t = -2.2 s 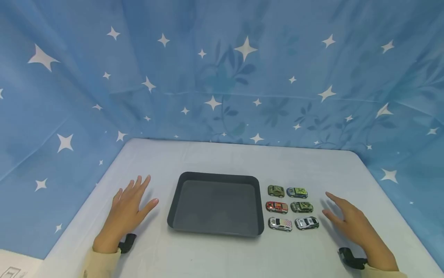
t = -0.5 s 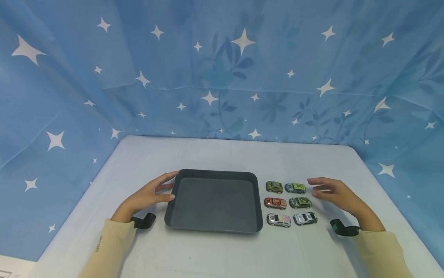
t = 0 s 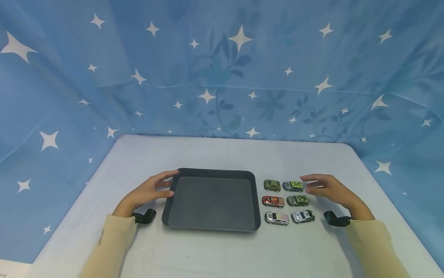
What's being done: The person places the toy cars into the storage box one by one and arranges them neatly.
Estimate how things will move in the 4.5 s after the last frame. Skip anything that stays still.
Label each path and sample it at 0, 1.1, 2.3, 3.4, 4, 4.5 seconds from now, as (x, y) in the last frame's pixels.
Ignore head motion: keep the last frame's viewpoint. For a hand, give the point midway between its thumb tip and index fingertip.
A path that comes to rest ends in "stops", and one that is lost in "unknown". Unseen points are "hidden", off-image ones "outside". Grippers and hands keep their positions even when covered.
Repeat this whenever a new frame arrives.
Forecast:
lime green and blue toy car: (293, 186) (293, 186) (295, 181) (287, 181) (277, 182) (267, 182)
right hand: (306, 186) (299, 187) (301, 184) (293, 184) (283, 184) (272, 185)

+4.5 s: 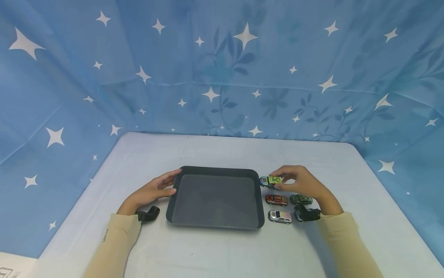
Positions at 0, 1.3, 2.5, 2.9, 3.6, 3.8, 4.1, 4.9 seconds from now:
lime green and blue toy car: (271, 181) (246, 182) (230, 181) (224, 180) (216, 179) (214, 180) (210, 181) (201, 182)
right hand: (276, 183) (252, 183) (235, 182) (229, 182) (220, 181) (218, 181) (214, 181) (206, 182)

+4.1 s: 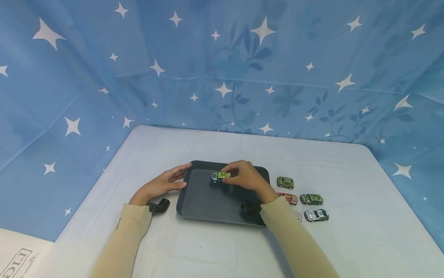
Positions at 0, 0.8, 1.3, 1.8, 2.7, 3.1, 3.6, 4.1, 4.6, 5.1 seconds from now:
lime green and blue toy car: (221, 177) (212, 178) (208, 176) (204, 177) (200, 177) stops
right hand: (225, 178) (216, 178) (212, 177) (208, 178) (204, 178) (206, 176) (212, 177) (217, 182) (224, 182) (233, 185)

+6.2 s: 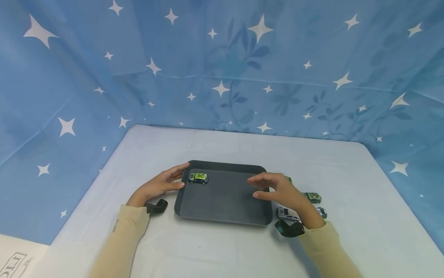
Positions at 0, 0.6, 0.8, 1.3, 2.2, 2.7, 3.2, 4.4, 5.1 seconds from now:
right hand: (255, 189) (267, 193) (274, 193) (284, 192) (304, 189) (316, 189) (318, 190) (312, 200) (312, 195)

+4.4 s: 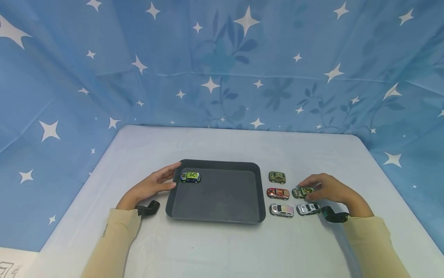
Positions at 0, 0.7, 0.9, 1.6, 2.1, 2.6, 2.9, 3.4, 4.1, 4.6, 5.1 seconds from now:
green and black patterned toy car: (303, 192) (302, 187) (300, 185) (290, 185) (280, 184) (274, 183) (272, 184) (263, 184) (252, 186) (244, 187) (235, 188)
right hand: (305, 196) (305, 191) (302, 189) (293, 187) (283, 186) (278, 185) (275, 186) (266, 185) (256, 187) (248, 188) (238, 190)

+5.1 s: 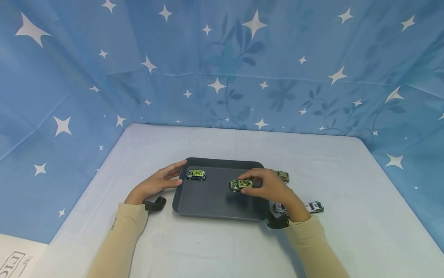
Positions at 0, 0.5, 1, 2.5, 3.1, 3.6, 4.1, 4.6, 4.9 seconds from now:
green and black patterned toy car: (241, 185) (231, 187) (224, 187) (205, 188) (200, 188) (196, 187) stops
right hand: (244, 188) (234, 189) (227, 190) (207, 189) (202, 188) (199, 187) (197, 187) (199, 186) (204, 186)

